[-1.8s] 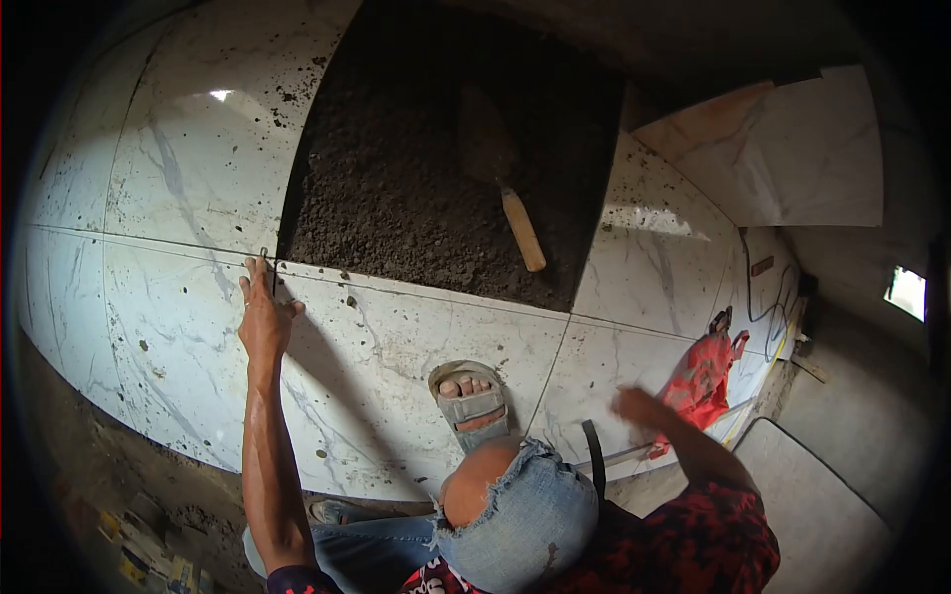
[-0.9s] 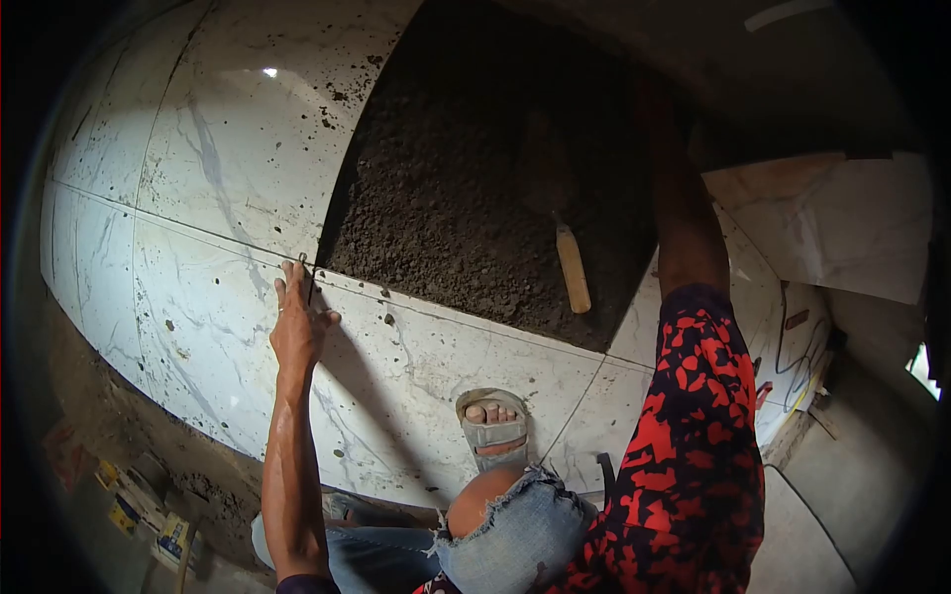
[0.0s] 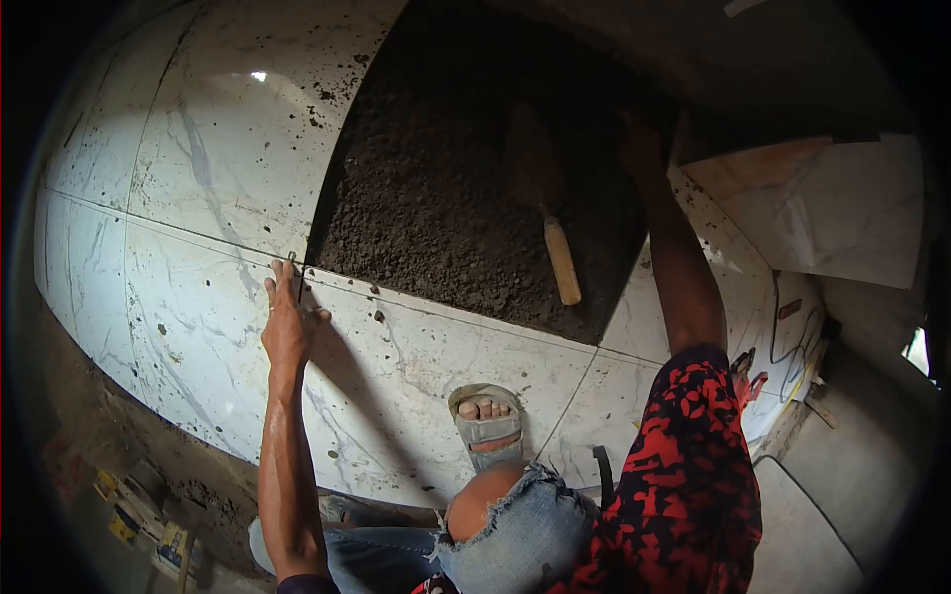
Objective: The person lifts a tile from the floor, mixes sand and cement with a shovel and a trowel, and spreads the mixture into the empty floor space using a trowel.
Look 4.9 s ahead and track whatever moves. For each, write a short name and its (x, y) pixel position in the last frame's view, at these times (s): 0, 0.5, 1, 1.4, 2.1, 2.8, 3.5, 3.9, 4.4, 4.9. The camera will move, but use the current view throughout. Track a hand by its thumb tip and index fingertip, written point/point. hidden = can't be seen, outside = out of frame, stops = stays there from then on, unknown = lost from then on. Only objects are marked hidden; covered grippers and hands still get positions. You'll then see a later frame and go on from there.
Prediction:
right hand: (613, 119)/(614, 105) (614, 142)/(612, 126) (615, 489)/(611, 486) (630, 224)/(627, 209) (581, 161)/(580, 143) (614, 498)/(609, 496) (456, 57)/(451, 52) (404, 99)/(400, 94) (543, 37)/(546, 27) (538, 60)/(539, 55)

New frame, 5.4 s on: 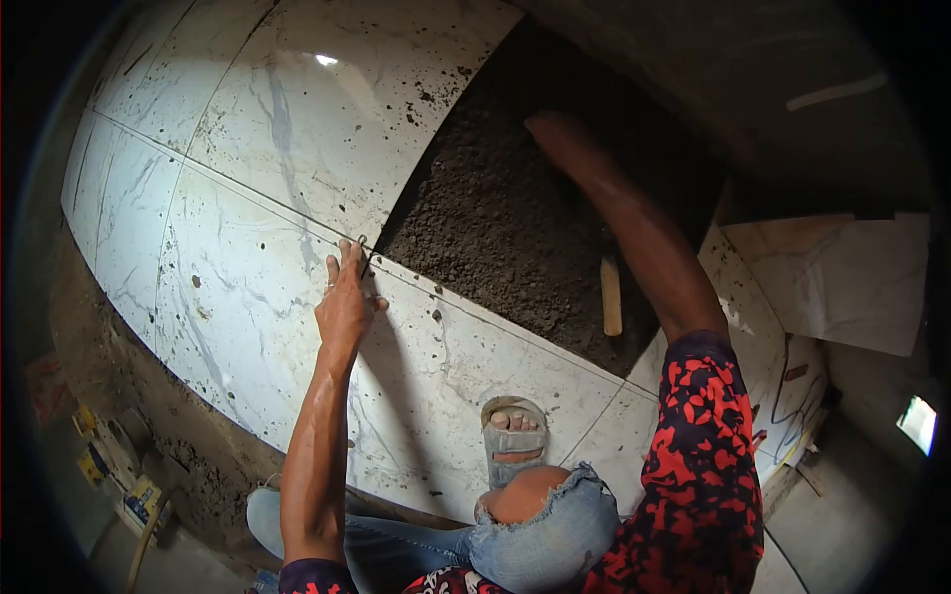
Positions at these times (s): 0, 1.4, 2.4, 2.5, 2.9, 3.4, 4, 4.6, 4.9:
right hand: (536, 128)/(525, 114) (451, 111)/(458, 101) (423, 182)/(423, 177) (341, 253)/(337, 238) (471, 187)/(465, 183) (568, 129)/(566, 121) (562, 151)/(561, 140) (547, 134)/(557, 134) (538, 171)/(537, 164)

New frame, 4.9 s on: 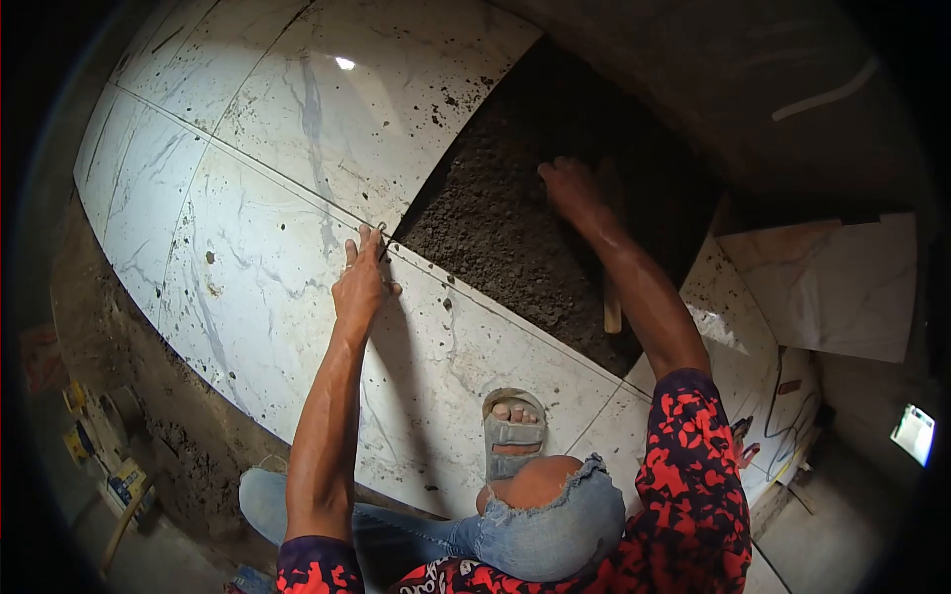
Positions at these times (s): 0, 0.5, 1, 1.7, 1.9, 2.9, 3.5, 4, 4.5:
right hand: (549, 176)/(548, 169) (533, 180)/(527, 166) (523, 186)/(519, 178) (531, 221)/(526, 211) (543, 181)/(543, 170) (498, 173)/(495, 170) (605, 121)/(603, 112) (613, 137)/(617, 134) (586, 151)/(596, 138)

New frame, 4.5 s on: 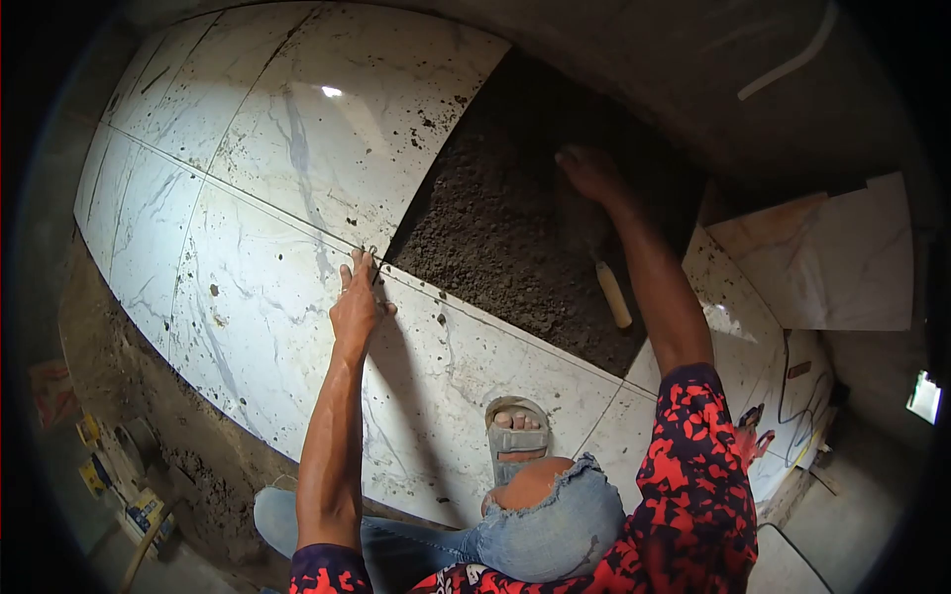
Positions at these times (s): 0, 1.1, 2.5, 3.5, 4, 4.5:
trowel with wooden handle: (593, 251) (675, 202) (632, 260) (586, 225) (603, 289) (505, 265)
right hand: (562, 158)/(571, 143) (667, 210)/(663, 201) (632, 269)/(637, 273) (576, 232)/(587, 235) (588, 304)/(598, 304) (512, 273)/(527, 268)

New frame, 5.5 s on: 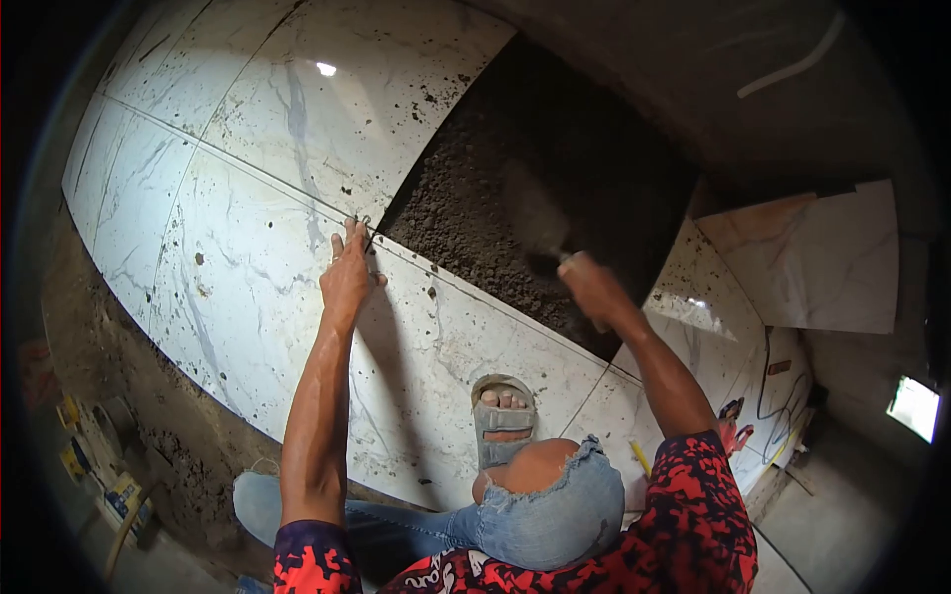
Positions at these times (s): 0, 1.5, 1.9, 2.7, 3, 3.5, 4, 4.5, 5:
trowel with wooden handle: (559, 254) (601, 198) stops
right hand: (566, 260)/(574, 263) (463, 143)/(463, 143) (427, 203)/(422, 203) (289, 282)/(290, 278) (452, 115)/(447, 104) (502, 95)/(495, 85) (497, 108)/(492, 102) (548, 197)/(539, 191) (597, 450)/(604, 456)

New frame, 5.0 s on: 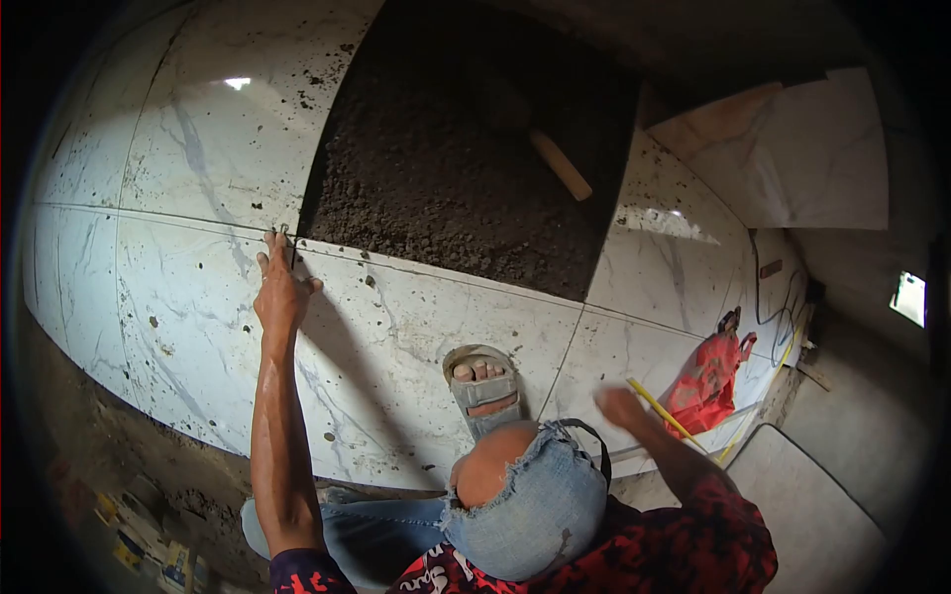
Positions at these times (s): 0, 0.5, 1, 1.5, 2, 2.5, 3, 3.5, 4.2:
trowel with wooden handle: (529, 129) (529, 129) (529, 129) (534, 128) (633, 138) (619, 146) (583, 177) (509, 153) (502, 158)
right hand: (594, 396)/(603, 399) (556, 251)/(553, 235) (604, 444)/(612, 444) (536, 153)/(537, 129) (630, 141)/(630, 130) (614, 148)/(616, 144) (588, 196)/(586, 181) (518, 166)/(521, 153) (518, 175)/(516, 150)

